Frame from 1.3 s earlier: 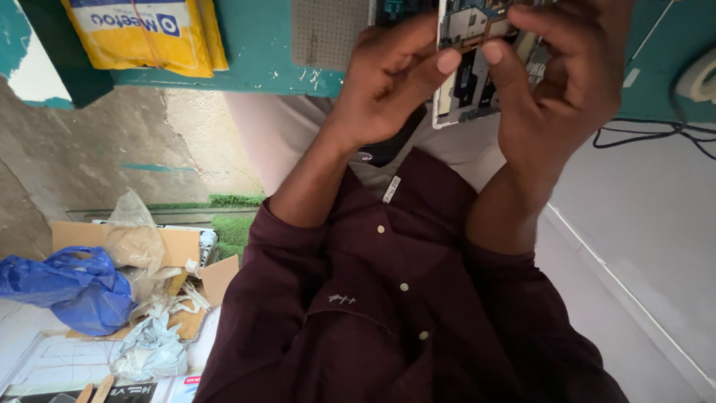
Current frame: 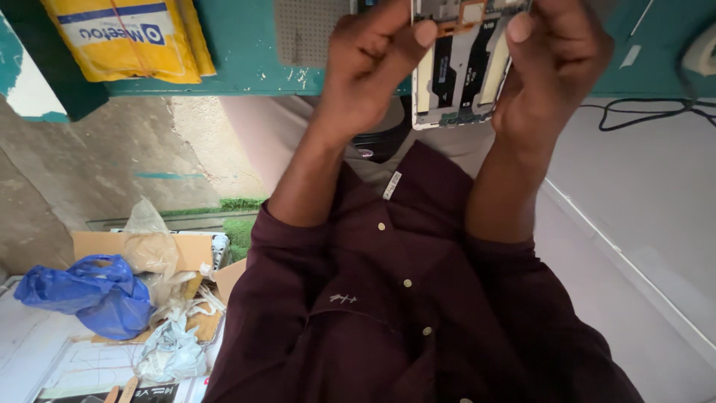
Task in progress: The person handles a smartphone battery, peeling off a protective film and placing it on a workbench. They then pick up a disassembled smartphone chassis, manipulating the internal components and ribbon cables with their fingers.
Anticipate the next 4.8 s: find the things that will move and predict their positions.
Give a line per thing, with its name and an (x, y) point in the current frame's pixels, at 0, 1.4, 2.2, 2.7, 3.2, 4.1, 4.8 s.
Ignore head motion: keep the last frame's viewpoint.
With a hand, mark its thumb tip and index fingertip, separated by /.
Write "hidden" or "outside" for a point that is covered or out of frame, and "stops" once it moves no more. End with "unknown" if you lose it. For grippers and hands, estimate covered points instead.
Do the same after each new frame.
disassembled smartphone chassis: (464, 39) (451, 31) (465, 28) stops
left hand: (428, 29)/(432, 31) (408, 24)/(429, 17) (413, 21)/(425, 34) (409, 19)/(431, 18) (412, 21)/(429, 24) (412, 17)/(426, 29) (403, 14)/(416, 40)
right hand: (519, 26)/outside (493, 105)/(520, 108) (470, 119)/(474, 133) (569, 28)/(589, 43) outside/(568, 9) outside/(534, 19) outside/(527, 21)

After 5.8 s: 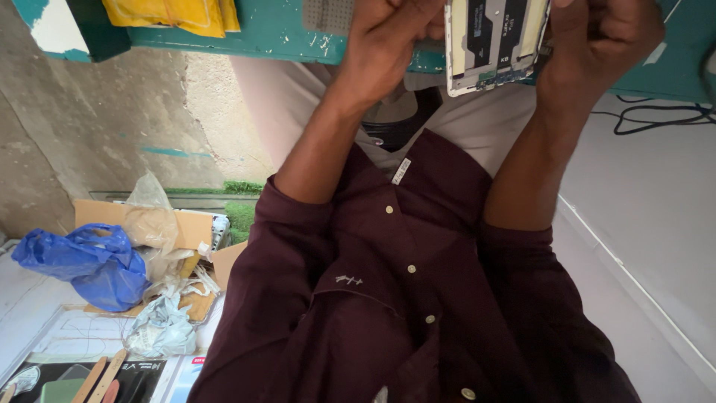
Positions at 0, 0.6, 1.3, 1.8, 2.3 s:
left hand: outside/(449, 13) (439, 3)/(455, 21) outside/(445, 26) (432, 9)/(444, 21) (428, 10)/(435, 24)
right hand: outside/(557, 6) outside/(558, 5) outside/(571, 23) outside/(578, 39) outside/(583, 44)

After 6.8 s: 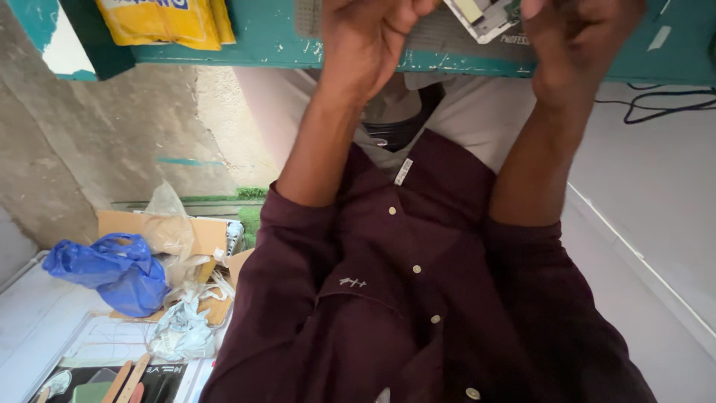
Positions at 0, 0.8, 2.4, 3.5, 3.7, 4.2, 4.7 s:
disassembled smartphone chassis: (483, 9) (532, 10) outside outside outside outside outside
left hand: outside/(402, 2) outside/(457, 1) outside outside outside outside outside
right hand: outside/(566, 29) outside outside outside outside outside outside

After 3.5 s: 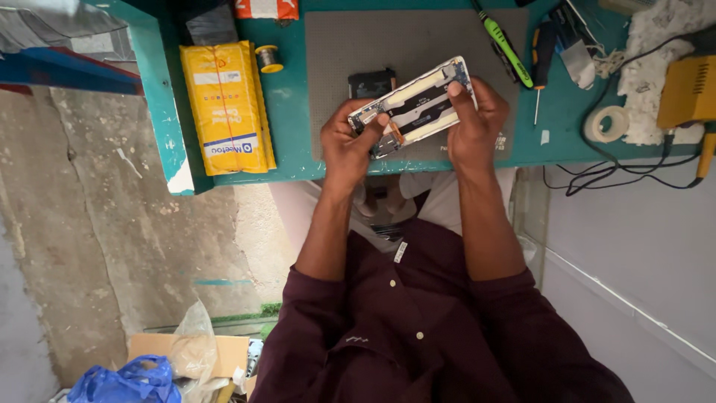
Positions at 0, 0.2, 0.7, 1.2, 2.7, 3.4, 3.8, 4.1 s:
disassembled smartphone chassis: (413, 107) (412, 108) (415, 108) (412, 106) (411, 109) (412, 111) (424, 102) (374, 114)
left hand: (385, 116)/(381, 106) (384, 117)/(381, 108) (386, 118)/(384, 106) (385, 116)/(383, 107) (384, 118)/(379, 110) (384, 118)/(381, 110) (381, 123)/(376, 94) (346, 111)/(361, 95)
right hand: (456, 85)/(448, 82) (455, 86)/(448, 81) (456, 86)/(449, 84) (454, 87)/(446, 83) (451, 89)/(444, 90) (453, 91)/(447, 96) (469, 95)/(465, 84) (389, 161)/(398, 133)

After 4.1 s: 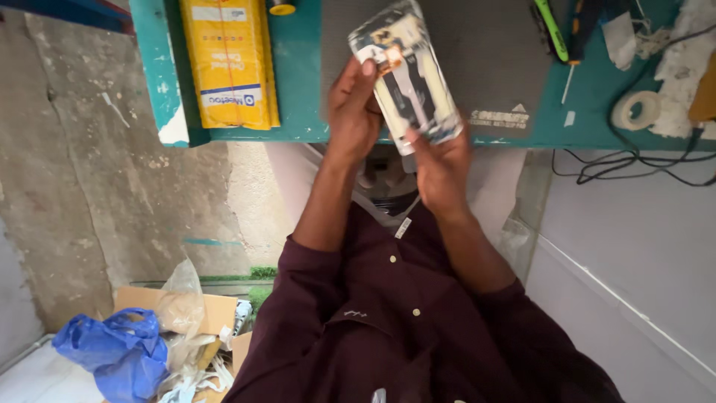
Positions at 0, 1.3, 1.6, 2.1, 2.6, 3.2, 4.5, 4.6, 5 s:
disassembled smartphone chassis: (405, 76) (433, 83) (456, 73) (523, 70) (491, 71) (451, 66) (444, 69) stops
black smartphone battery: (426, 43) (426, 43) (426, 43) (426, 43) (400, 58) (356, 40) stops
left hand: (375, 70)/(391, 54) (413, 53)/(431, 44) (434, 43)/(448, 30) (384, 50)/(379, 19) (398, 83)/(384, 13) (437, 46)/(443, 15) (429, 53)/(438, 31) (430, 53)/(437, 30) (430, 51)/(435, 21)
right hand: (415, 130)/(428, 100) (463, 65)/(459, 31) (474, 54)/(468, 30) (568, 41)/(554, 24) (534, 45)/(524, 29) (469, 51)/(474, 21) (464, 53)/(462, 38) (464, 54)/(462, 39) (463, 53)/(464, 31)

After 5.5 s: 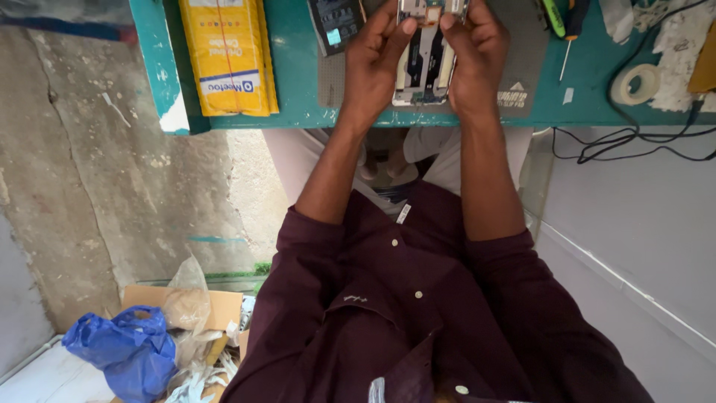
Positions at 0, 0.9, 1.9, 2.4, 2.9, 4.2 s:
right hand: (445, 21)/(444, 1) (442, 13)/outside (442, 16)/outside (439, 10)/outside (441, 13)/outside (440, 20)/outside

